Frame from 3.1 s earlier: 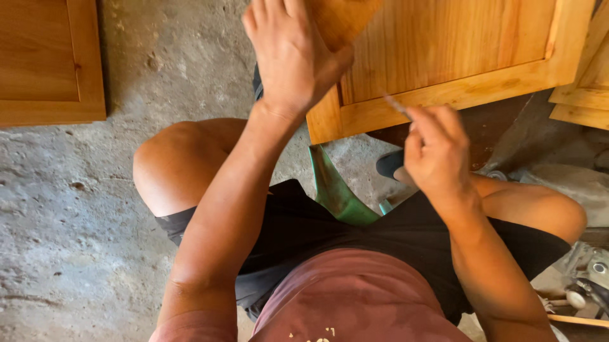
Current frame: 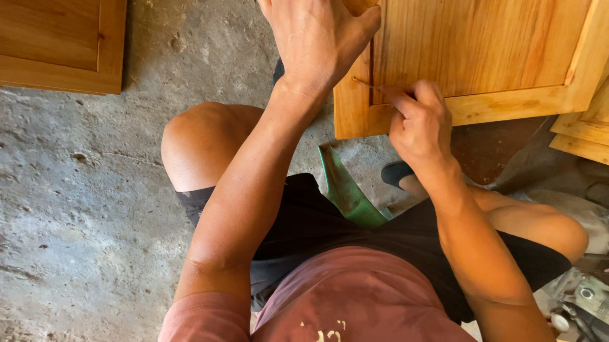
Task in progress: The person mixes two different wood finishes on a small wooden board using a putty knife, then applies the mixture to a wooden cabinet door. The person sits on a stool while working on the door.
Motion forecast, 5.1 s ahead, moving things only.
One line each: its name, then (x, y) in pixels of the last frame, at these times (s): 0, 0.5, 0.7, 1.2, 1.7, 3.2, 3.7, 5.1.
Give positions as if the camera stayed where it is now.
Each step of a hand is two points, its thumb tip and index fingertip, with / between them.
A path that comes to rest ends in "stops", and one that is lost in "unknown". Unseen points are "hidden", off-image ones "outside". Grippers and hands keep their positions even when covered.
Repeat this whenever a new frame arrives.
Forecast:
metal putty knife: (383, 89) (393, 100) (392, 93) outside outside hidden hidden hidden
right hand: (399, 113)/(382, 95) (399, 119)/(386, 104) (402, 109)/(393, 97) (414, 11)/outside outside unknown

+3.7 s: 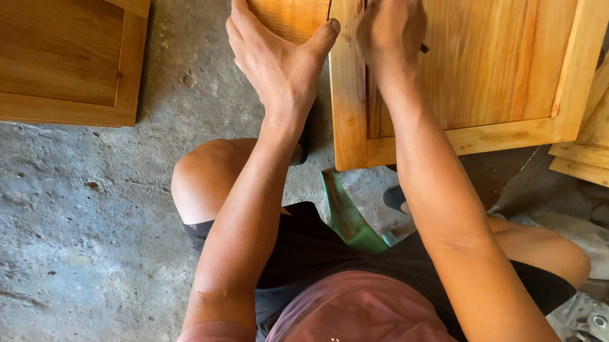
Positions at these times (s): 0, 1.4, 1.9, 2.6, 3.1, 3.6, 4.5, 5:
small wooden mixing board: (290, 15) (304, 9) (307, 9) outside outside outside outside outside
metal putty knife: hidden hidden hidden (497, 50) (539, 59) outside outside (476, 7)
left hand: (328, 25)/outside (340, 33)/outside (341, 35)/outside (426, 36)/outside outside outside outside unknown

